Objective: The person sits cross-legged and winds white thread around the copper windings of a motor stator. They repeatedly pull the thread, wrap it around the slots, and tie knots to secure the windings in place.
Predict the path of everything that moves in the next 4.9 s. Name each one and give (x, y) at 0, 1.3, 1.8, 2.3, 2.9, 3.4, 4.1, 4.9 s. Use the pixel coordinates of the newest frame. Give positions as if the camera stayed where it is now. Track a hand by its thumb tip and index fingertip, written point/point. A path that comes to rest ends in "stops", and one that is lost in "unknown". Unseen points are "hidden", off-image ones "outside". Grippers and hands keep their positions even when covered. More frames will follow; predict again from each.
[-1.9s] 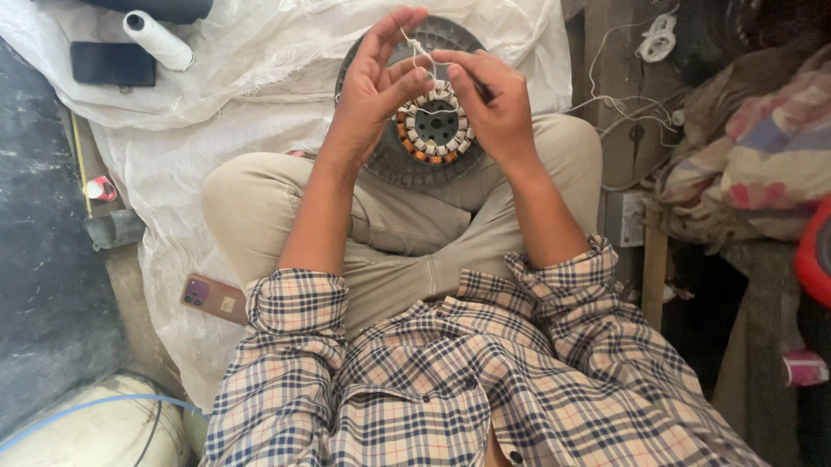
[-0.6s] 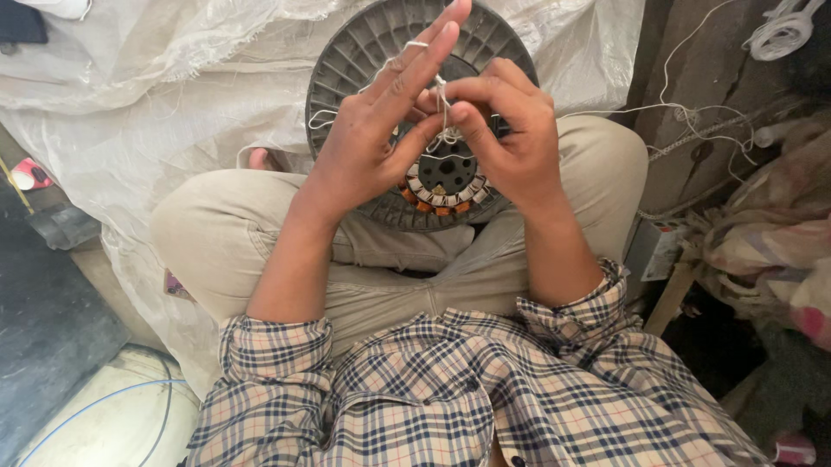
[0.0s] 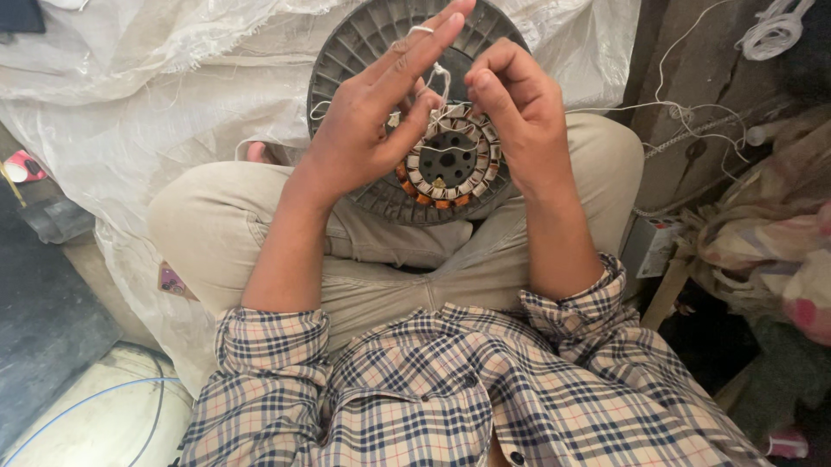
white thread: (441, 78) (455, 72) (444, 75) (430, 46) (522, 148) (515, 181) (355, 130) (400, 92)
left hand: (426, 95)/(441, 38) (417, 105)/(442, 45) (422, 108)/(434, 37) (386, 62)/(384, 26) outside outside/(166, 20) (317, 166)/(321, 31) (341, 112)/(337, 9)
right hand: (477, 75)/(471, 85) (470, 85)/(466, 75) (450, 112)/(458, 70) (520, 93)/(508, 73) outside (790, 243)/outside (357, 164)/(336, 123) (613, 86)/(674, 19)

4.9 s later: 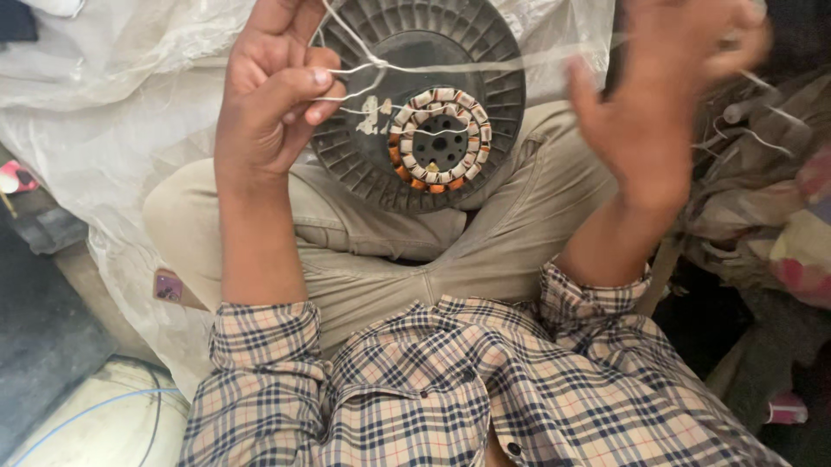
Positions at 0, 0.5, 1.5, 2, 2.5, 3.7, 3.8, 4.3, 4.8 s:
white thread: (380, 64) (411, 93) (400, 84) (469, 82) (448, 79) (427, 71) (428, 72) (434, 66) (426, 68)
left hand: (326, 84)/outside (391, 103)/(394, 5) (328, 28)/(323, 59) unknown
right hand: (579, 52)/outside (421, 94)/(418, 69) (448, 81)/(447, 76) (500, 56)/(487, 64) (477, 66)/(465, 71) (447, 82)/(452, 85) (449, 81)/(452, 83) (449, 83)/(447, 74) (435, 91)/(444, 85)

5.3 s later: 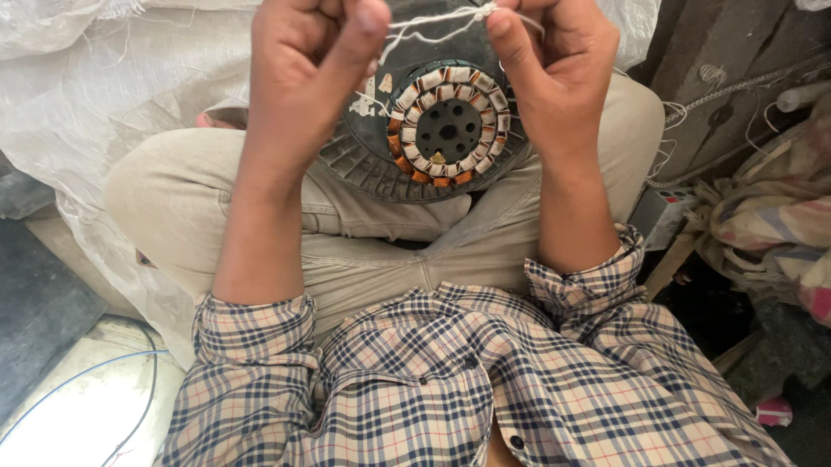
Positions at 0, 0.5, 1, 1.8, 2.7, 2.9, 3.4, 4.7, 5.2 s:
white thread: (475, 13) (463, 55) (406, 91) (415, 40) (437, 70) (479, 55) (494, 55) (458, 37) (461, 43)
left hand: (375, 13)/(368, 50) (346, 45)/(359, 32) outside/(261, 45) (286, 17)/(279, 40) (342, 150)/(378, 132) (393, 225)/(417, 179) (427, 69)/(406, 38) (432, 38)/(430, 31) (435, 44)/(433, 33)
right hand: (498, 16)/(500, 16) (484, 54)/(489, 64) (436, 106)/(445, 56) (451, 37)/(459, 32) (447, 62)/(459, 47) (493, 40)/(507, 41) (513, 43)/(524, 33) unknown

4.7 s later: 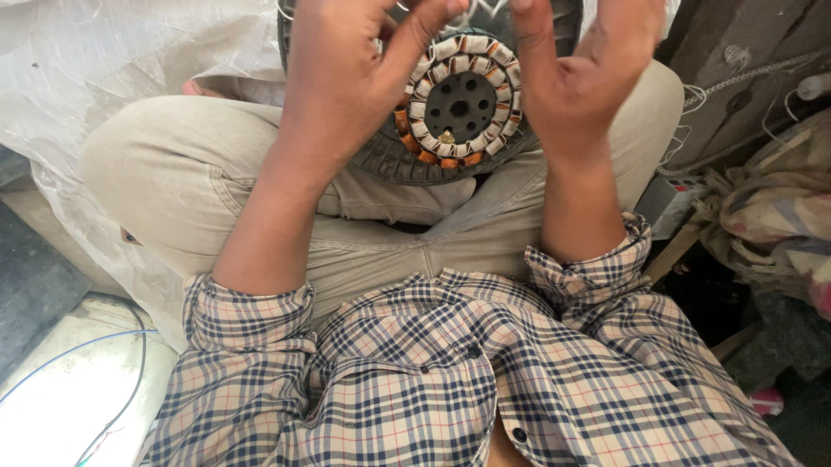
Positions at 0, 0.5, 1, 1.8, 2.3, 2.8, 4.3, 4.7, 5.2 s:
white thread: (478, 8) (480, 15) (476, 17) (465, 21) (472, 19) (463, 17) (431, 18) (453, 19) (423, 21)
left hand: (449, 7)/(446, 0) (452, 15)/(449, 3) (450, 16)/(441, 3) (441, 16)/(431, 21) (457, 36)/(446, 21) (442, 6)/(419, 17) (437, 32)/(435, 15) (433, 28)/(425, 13) (436, 36)/(441, 18)

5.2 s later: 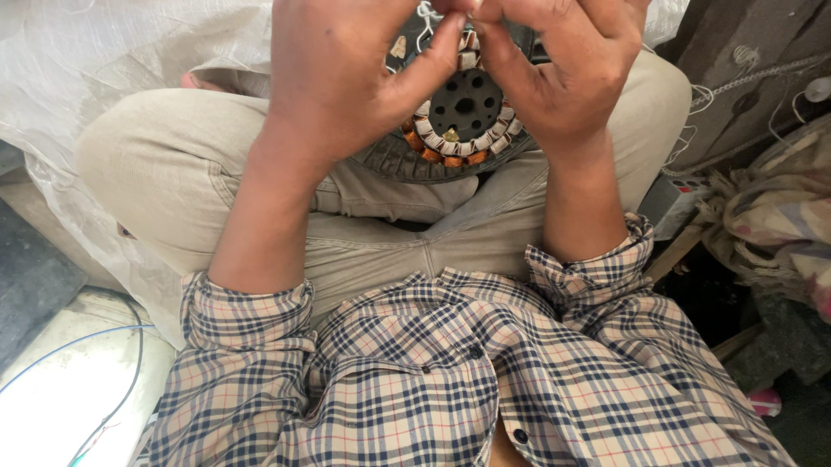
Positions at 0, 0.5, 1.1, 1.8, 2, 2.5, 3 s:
white thread: (427, 14) (467, 14) (466, 10) outside outside (450, 12) (446, 3)
left hand: (440, 30)/(447, 11) (442, 5)/(425, 23) (436, 19)/(443, 0) outside outside outside outside
right hand: (480, 12)/(483, 9) (480, 22)/(489, 17) (484, 8)/(492, 3) outside outside (464, 3)/outside outside

